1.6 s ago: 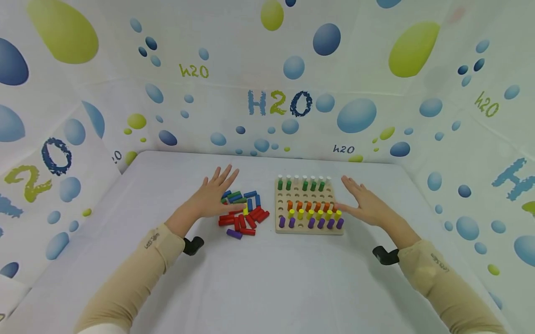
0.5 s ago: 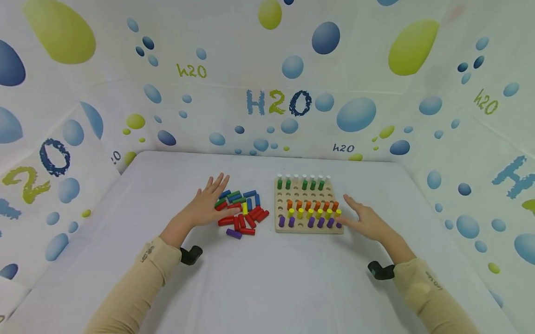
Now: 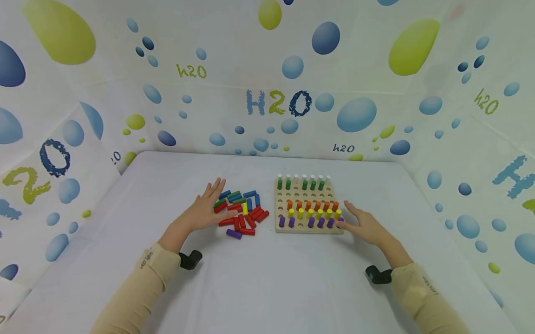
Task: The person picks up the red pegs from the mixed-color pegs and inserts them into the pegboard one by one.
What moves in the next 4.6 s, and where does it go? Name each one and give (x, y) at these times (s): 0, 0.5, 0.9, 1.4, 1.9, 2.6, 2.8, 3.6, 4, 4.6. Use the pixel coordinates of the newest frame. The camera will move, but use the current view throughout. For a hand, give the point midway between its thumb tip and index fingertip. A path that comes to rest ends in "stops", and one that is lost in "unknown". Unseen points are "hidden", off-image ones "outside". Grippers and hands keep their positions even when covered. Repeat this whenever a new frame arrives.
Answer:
red wooden peg: (227, 219) (227, 219) (227, 219) (227, 219) (227, 219) (226, 215) (227, 215) (221, 210) (220, 208) (234, 197)
left hand: (224, 196) (223, 200) (222, 204) (222, 210) (222, 213) (225, 217) (226, 218) (223, 212) (221, 210) (233, 199)

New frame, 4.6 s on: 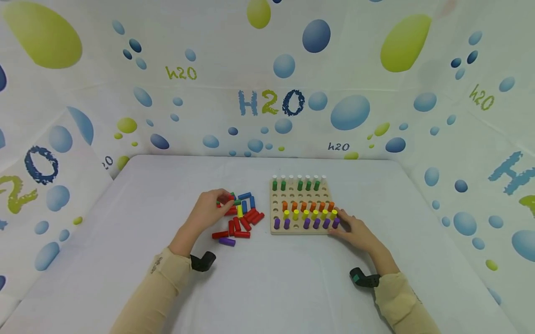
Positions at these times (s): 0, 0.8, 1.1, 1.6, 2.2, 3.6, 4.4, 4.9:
red wooden peg: (228, 199) (247, 185) (255, 184) (267, 186) (275, 189) stops
left hand: (227, 201) (244, 185) (251, 184) (262, 186) (270, 189) (269, 192) (269, 193) (264, 188)

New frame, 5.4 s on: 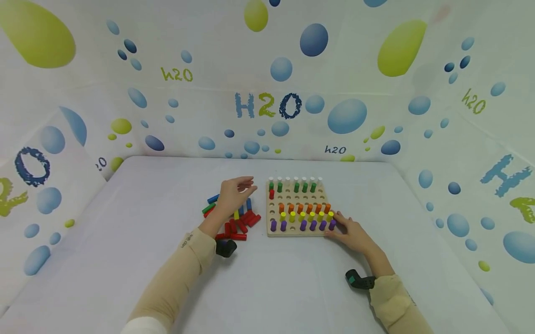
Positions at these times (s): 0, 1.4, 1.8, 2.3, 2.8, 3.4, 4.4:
left hand: (249, 183) (221, 191) (214, 195) (213, 197) (212, 201) (212, 207) (209, 217)

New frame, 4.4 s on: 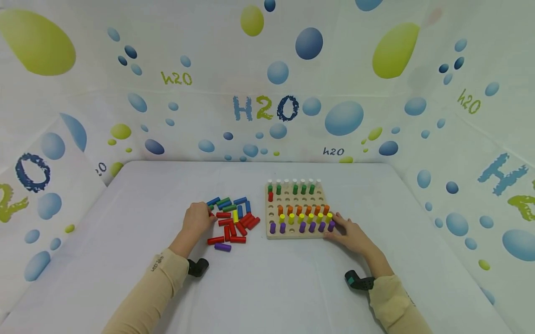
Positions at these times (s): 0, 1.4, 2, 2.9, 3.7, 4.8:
red wooden peg: (210, 212) (216, 197) (222, 192) (233, 187) (258, 185) (276, 186)
left hand: (208, 220) (213, 197) (218, 190) (228, 184) (254, 182) (273, 183)

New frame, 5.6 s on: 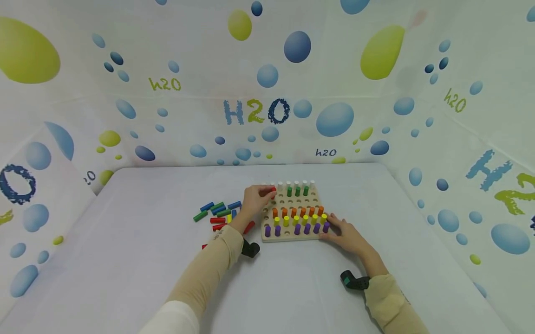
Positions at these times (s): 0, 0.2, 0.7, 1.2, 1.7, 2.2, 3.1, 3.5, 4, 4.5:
red wooden peg: (273, 191) (274, 192) (274, 195) (274, 197) (274, 197) (273, 198) (275, 202) stops
left hand: (269, 190) (270, 192) (270, 195) (269, 195) (270, 196) (269, 196) (255, 191) (245, 188) (223, 193) (212, 206)

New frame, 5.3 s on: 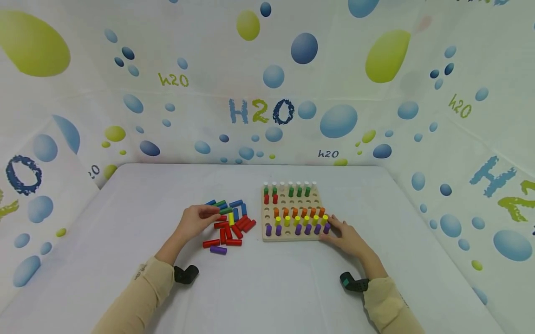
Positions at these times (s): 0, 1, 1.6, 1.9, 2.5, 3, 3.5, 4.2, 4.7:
red wooden peg: (221, 218) (221, 218) (219, 218) (220, 218) (223, 206) (232, 194) (252, 188) (267, 185) (276, 187)
left hand: (213, 213) (214, 215) (217, 222) (217, 223) (220, 205) (227, 190) (248, 185) (263, 182) (271, 184)

